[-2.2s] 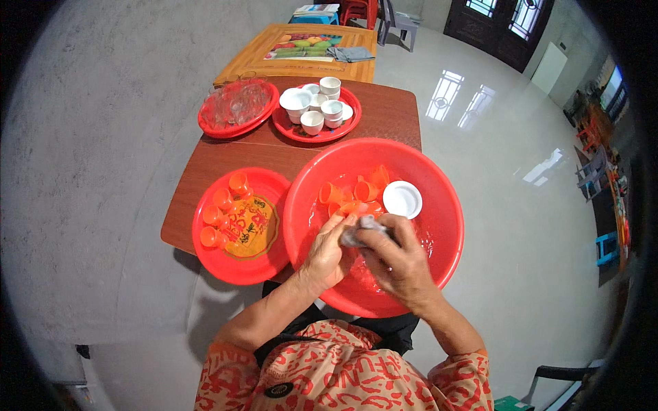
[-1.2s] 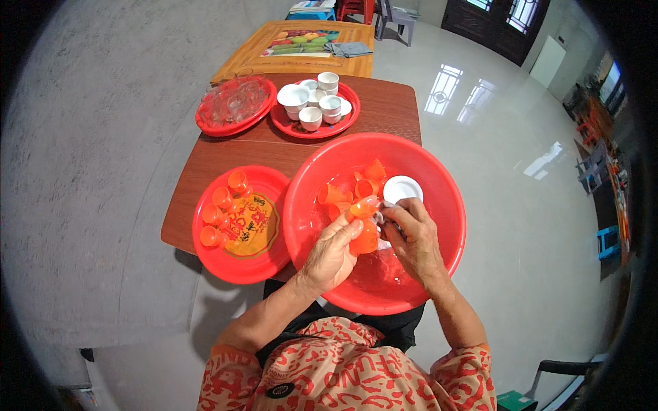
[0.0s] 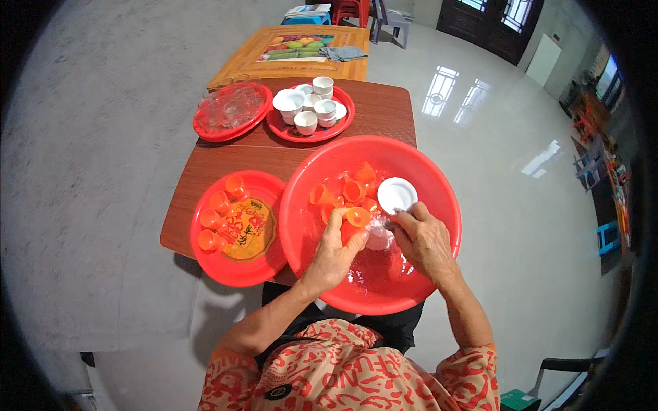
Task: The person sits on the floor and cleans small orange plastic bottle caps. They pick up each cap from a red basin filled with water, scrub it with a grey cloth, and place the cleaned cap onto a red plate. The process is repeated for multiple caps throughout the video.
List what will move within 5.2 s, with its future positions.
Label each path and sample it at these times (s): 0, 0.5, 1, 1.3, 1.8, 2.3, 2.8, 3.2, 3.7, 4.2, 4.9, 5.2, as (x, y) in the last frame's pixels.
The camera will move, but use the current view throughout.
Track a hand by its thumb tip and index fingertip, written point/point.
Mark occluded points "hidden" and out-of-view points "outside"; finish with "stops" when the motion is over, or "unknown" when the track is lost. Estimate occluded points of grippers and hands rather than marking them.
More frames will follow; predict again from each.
grey cloth: (394, 223) (375, 232) (375, 208) (379, 213) (357, 239) (387, 260) (368, 205) (378, 214) (371, 241) (408, 205) (381, 220) (373, 248)
small orange plastic stemmed cup: (355, 224) (341, 220) (353, 225) (361, 229) (348, 213) (337, 225) (351, 231) (349, 216) stops
left hand: (364, 236)/(358, 215) (341, 218)/(344, 200) (354, 231)/(353, 201) (359, 234)/(361, 202) (345, 223)/(346, 197) (335, 216)/(347, 208) (347, 220)/(364, 202) (341, 200)/(362, 193) (342, 203)/(364, 195) (338, 200)/(350, 193) (350, 208)/(356, 202) (348, 207)/(351, 202)
right hand: (396, 229)/(397, 218) (381, 251)/(378, 230) (373, 214)/(374, 204) (383, 222)/(383, 205) (367, 266)/(362, 244) (393, 265)/(387, 250) (368, 216)/(367, 197) (373, 238)/(374, 217) (374, 244)/(365, 231) (407, 216)/(406, 207) (380, 228)/(382, 209) (372, 250)/(368, 232)

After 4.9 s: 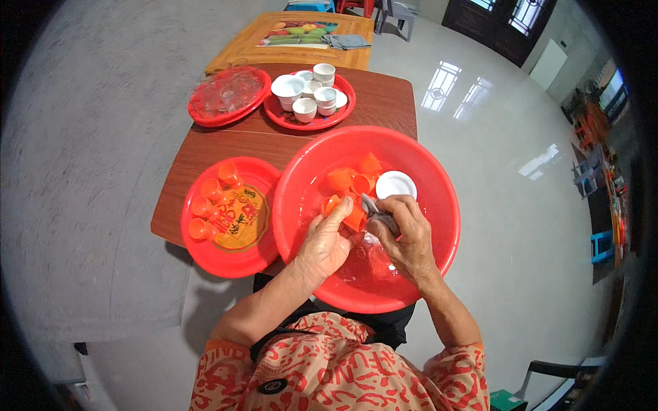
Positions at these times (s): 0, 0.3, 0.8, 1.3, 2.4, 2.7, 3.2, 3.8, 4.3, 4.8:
grey cloth: (378, 215) (368, 243) (388, 232) (381, 248) (393, 253) stops
small orange plastic stemmed cup: (349, 214) (347, 210) (357, 223) (355, 234) (368, 225) (367, 231) (234, 214) (228, 200) stops
left hand: (346, 200)/(352, 194) (344, 199)/(347, 194) (367, 225)/(362, 210) (360, 236)/(352, 222) (373, 234)/(369, 209) (378, 238)/(377, 209) (273, 220)/(247, 200) (256, 209)/(234, 200) (258, 211)/(232, 196) (261, 223)/(227, 207)
right hand: (377, 223)/(380, 203) (367, 245)/(364, 226) (388, 239)/(388, 229) (384, 259)/(378, 244) (390, 249)/(397, 208) (393, 240)/(394, 202) (345, 226)/(333, 206) (276, 214)/(262, 193) (271, 219)/(256, 194) (292, 211)/(279, 180)

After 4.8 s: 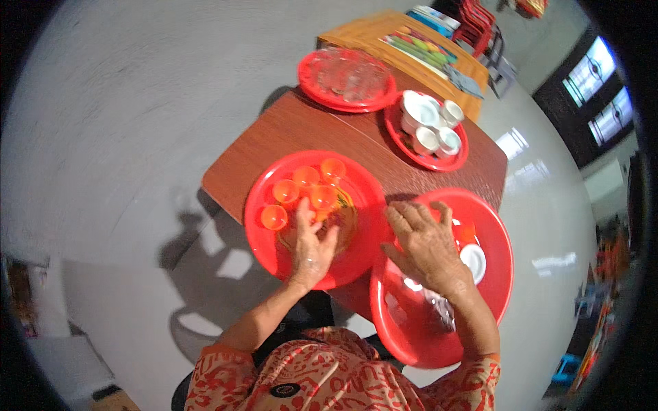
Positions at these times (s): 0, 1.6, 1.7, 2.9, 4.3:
grey cloth: (442, 311) (461, 306) (468, 303) (469, 292) (468, 292)
small orange plastic stemmed cup: hidden (429, 263) (429, 264) (436, 285) (437, 283)
left hand: (335, 231)/(306, 199) (434, 272)/(433, 244) (435, 273)/(434, 248) (438, 288)/(449, 263) (432, 272)/(446, 273)
right hand: (387, 246)/(391, 211) (449, 309)/(463, 285) (452, 308)/(470, 283) (454, 298)/(468, 277) (452, 299)/(464, 283)

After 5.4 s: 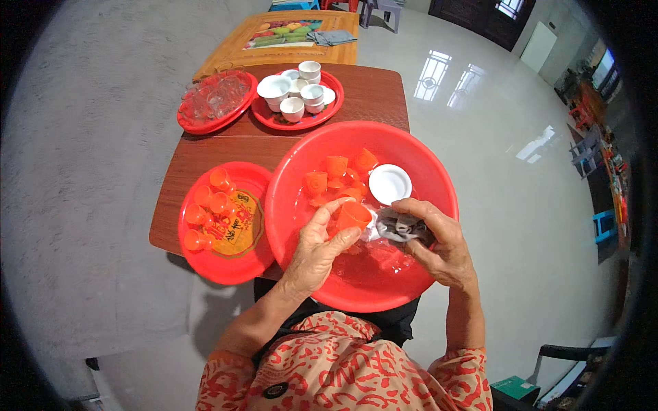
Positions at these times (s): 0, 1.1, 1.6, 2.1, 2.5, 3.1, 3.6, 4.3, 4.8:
grey cloth: (399, 227) (397, 246) (394, 235) (398, 223) (384, 250) (391, 236) (394, 221) (375, 240) (376, 210)
small orange plastic stemmed cup: (351, 219) (360, 239) (359, 236) (360, 235) (352, 218) (356, 232) (359, 233) (339, 215) (347, 218)
left hand: (358, 229)/(354, 201) (373, 258)/(372, 219) (374, 255)/(370, 218) (371, 251)/(368, 215) (360, 233)/(352, 198) (367, 248)/(365, 212) (370, 247)/(368, 212) (326, 201)/(343, 198) (335, 206)/(359, 204)
right hand: (407, 245)/(394, 210) (400, 255)/(387, 229) (394, 245)/(389, 223) (403, 229)/(394, 214) (395, 255)/(384, 243) (394, 243)/(383, 222) (392, 232)/(389, 214) (383, 255)/(371, 230) (378, 219)/(381, 196)

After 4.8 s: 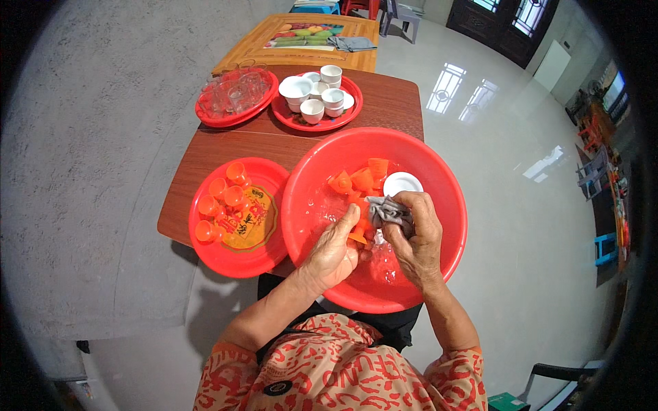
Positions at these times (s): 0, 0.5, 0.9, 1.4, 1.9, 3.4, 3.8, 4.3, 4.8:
grey cloth: (389, 214) (369, 239) (396, 225) (382, 238) (389, 227) (383, 237) (385, 226) (397, 226) (398, 228)
small orange plastic stemmed cup: (359, 220) (362, 219) (359, 223) (366, 228) (367, 242) (358, 236) (371, 244) (369, 241) (360, 216)
left hand: (348, 208)/(372, 208) (346, 206)/(368, 206) (351, 214)/(367, 209) (379, 241)/(370, 211) (381, 255)/(379, 228) (377, 247)/(365, 222) (382, 256)/(369, 214) (380, 257)/(369, 228) (361, 225)/(348, 203)
right hand: (390, 222)/(395, 200) (377, 252)/(370, 235) (395, 239)/(396, 220) (397, 248)/(389, 232) (395, 251)/(388, 237) (391, 252)/(383, 238) (389, 234)/(383, 220) (399, 230)/(392, 214) (396, 216)/(385, 204)

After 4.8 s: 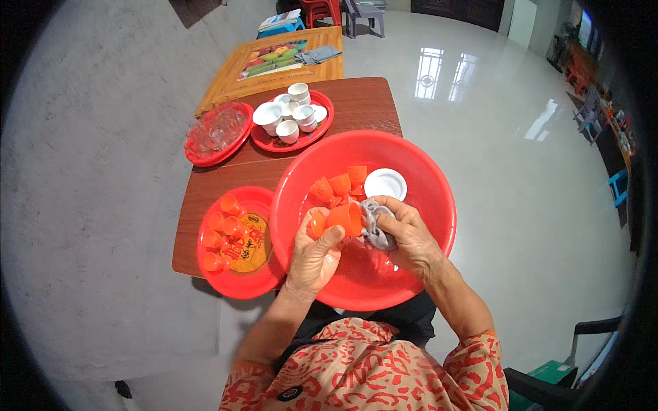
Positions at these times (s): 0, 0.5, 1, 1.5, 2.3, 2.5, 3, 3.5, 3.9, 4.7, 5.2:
grey cloth: (377, 224) (336, 249) (367, 240) (369, 231) (386, 261) (386, 261) (386, 261) (386, 261) (386, 261) (390, 250) (374, 221)
small orange plastic stemmed cup: (339, 221) (334, 215) (339, 219) (342, 224) (349, 239) (309, 239) (225, 251) stops
left hand: (340, 229)/(327, 211) (331, 217)/(319, 208) (329, 219)/(329, 209) (343, 224)/(344, 209) (366, 247)/(351, 213) (331, 247)/(309, 215) (250, 258)/(222, 246) (248, 260)/(223, 249) (248, 262)/(217, 251) (346, 242)/(336, 218) (354, 214)/(353, 199)
right hand: (375, 213)/(364, 203) (350, 252)/(347, 239) (376, 251)/(363, 230) (378, 239)/(370, 220) (376, 245)/(369, 205) (338, 243)/(326, 197) (270, 245)/(252, 226) (268, 264)/(251, 243) (268, 262)/(250, 238) (397, 253)/(386, 248) (387, 236)/(375, 218)

